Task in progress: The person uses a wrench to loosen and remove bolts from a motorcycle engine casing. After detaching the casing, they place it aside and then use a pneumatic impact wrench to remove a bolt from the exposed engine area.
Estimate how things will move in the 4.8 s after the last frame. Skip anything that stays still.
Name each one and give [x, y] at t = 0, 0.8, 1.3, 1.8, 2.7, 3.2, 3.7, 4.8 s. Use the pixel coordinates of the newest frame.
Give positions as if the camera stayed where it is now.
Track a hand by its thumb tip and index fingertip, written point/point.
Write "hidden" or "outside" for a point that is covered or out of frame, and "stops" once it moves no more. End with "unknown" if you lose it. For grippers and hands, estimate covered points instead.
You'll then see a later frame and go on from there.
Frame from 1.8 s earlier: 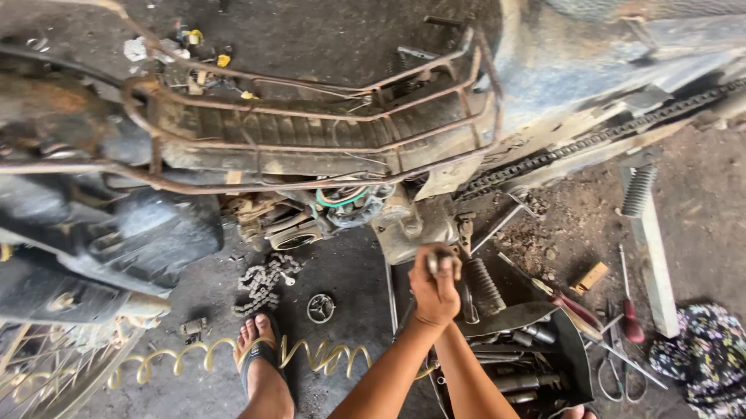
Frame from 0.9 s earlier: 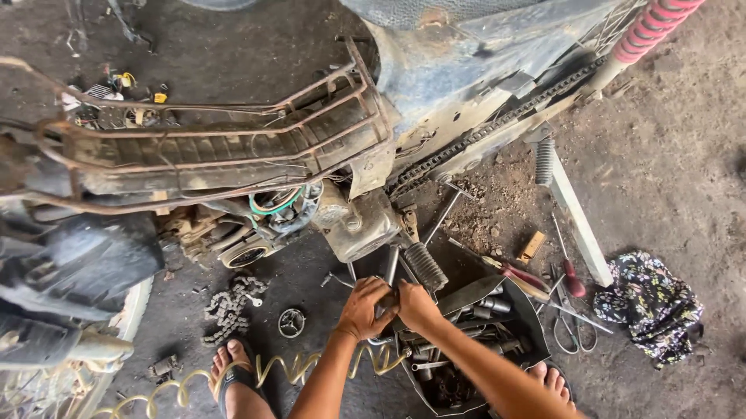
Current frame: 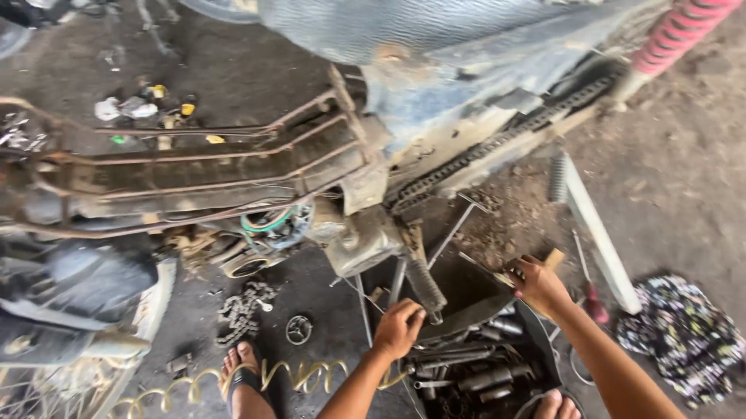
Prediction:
large T-handle socket wrench: [508, 282] [551, 280] [551, 303] [630, 297] [638, 329] [579, 351] [484, 347] [443, 336]
red-handled pliers: hidden hidden hidden [565, 284] [502, 285] stops
thick steel socket wrench: [395, 291] [398, 290] [390, 315] stops
left hand: [423, 312]/[421, 311] [402, 297]/[402, 298] [454, 347]/[442, 352] [510, 386]/[494, 382] [523, 322]/[511, 318] [519, 326]/[515, 308] [448, 297]/[461, 308] [409, 280]/[403, 275]
right hand: [505, 278]/[507, 268] [533, 266]/[539, 254] [540, 299]/[541, 287] [643, 299]/[650, 297] [653, 340]/[640, 324] [571, 391]/[557, 359] [495, 363]/[495, 330] [470, 368]/[462, 376]

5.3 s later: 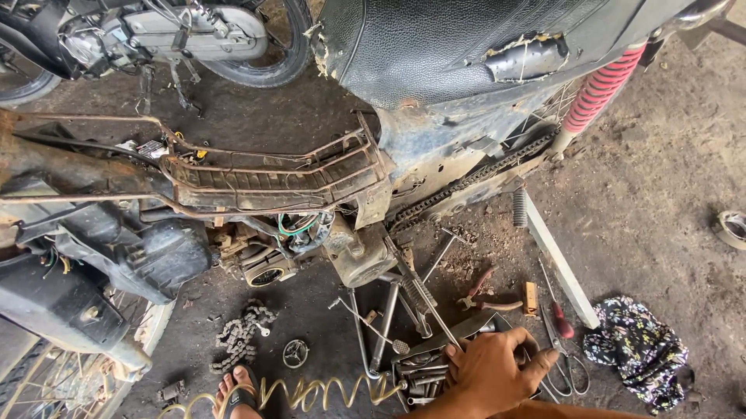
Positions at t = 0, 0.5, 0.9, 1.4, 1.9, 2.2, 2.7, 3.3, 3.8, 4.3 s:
large T-handle socket wrench: [434, 308] [439, 310] [439, 306] [431, 314] [437, 324] [433, 323] [435, 322] [434, 317] [434, 317] [443, 329]
left hand: [551, 351]/[529, 365] [526, 379]/[513, 384] [421, 287]/[421, 296] [417, 277]/[421, 287] [409, 272]/[417, 280] [405, 267]/[413, 271] [407, 260]/[412, 269] [411, 258]/[381, 238] [410, 252]/[377, 239] [413, 262]/[407, 263]

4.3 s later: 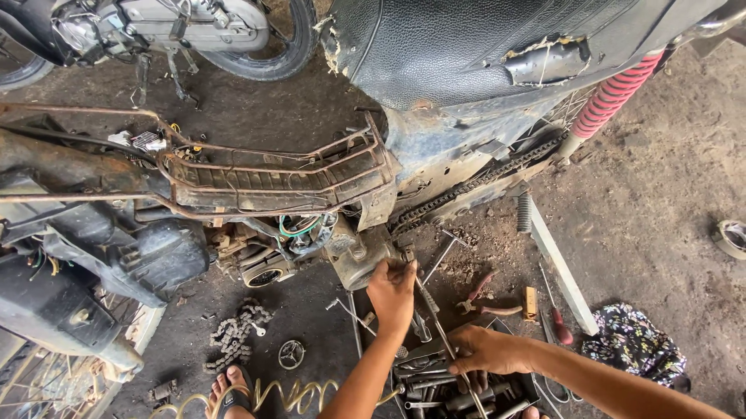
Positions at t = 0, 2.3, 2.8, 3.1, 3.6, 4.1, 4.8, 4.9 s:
large T-handle socket wrench: [443, 335] [372, 326] [377, 331] [376, 321] [381, 340] [380, 345] [374, 346] [374, 344]
left hand: [413, 266]/[407, 266] [471, 367]/[451, 346] outside/[477, 391] outside/[475, 389] [362, 297]/[357, 303] [343, 275]/[356, 277] [340, 264]/[338, 261] [340, 264]/[336, 260]

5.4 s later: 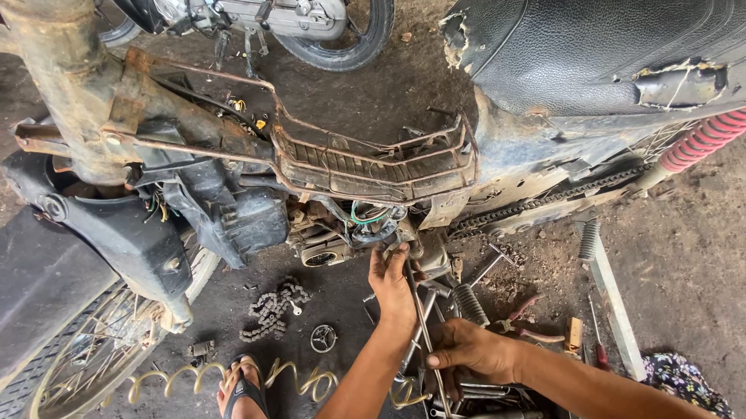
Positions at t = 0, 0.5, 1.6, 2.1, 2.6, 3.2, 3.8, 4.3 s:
large T-handle socket wrench: [424, 326] [427, 326] [427, 330] [430, 328] [437, 359] [438, 359] [446, 373] [488, 375]
left hand: [403, 247]/[396, 242] [401, 247]/[395, 242] [401, 240]/[397, 236] [405, 242]/[403, 241] [363, 276]/[363, 269] [401, 279]/[404, 279] [383, 276]/[389, 276] [411, 300]/[410, 303]
right hand: [430, 358]/[422, 361] [424, 349]/[416, 350] [432, 349]/[426, 355] [435, 362]/[427, 369] [446, 395]/[447, 387] [433, 381]/[437, 378] [450, 395]/[457, 387] [495, 370]/[499, 354]

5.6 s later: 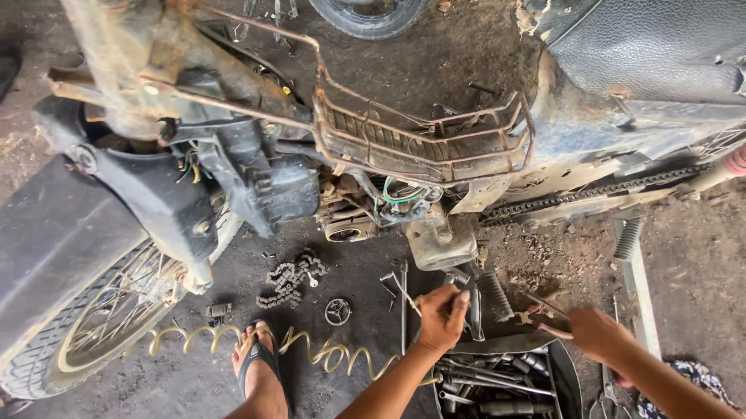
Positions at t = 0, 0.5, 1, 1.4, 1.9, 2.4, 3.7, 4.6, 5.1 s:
small T-handle socket wrench: [562, 314] [523, 355] [451, 348] [445, 350] [439, 342] [439, 332] [437, 349] stops
left hand: [464, 294]/[457, 309] [485, 284]/[503, 287] [430, 270]/[422, 256] [431, 267]/[425, 270] [428, 266]/[423, 276] [427, 271]/[427, 279] [421, 267]/[425, 279] [420, 269]/[422, 285] [419, 270]/[423, 285]
right hand: [569, 330]/[572, 333] [517, 342]/[515, 330] [447, 370]/[458, 337] [443, 357]/[449, 373] [440, 357]/[442, 368] [457, 379]/[455, 340] [450, 357]/[460, 365] [428, 395]/[455, 386] [435, 384]/[461, 393]

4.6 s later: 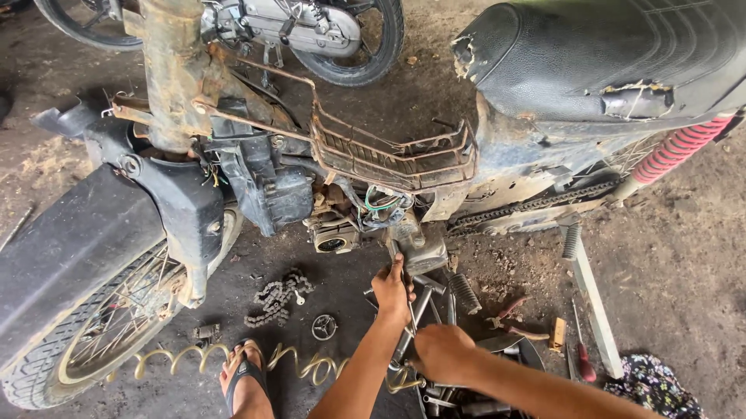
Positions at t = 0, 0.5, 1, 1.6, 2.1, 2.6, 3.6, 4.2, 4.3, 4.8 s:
right hand: [412, 362]/[435, 356] [417, 353]/[441, 362] [427, 332]/[420, 358] [419, 345]/[422, 353] [421, 339]/[418, 348] [416, 320]/[422, 332] [413, 325]/[417, 325] [414, 323]/[415, 327] [417, 328]/[418, 332] [415, 322]/[419, 328]

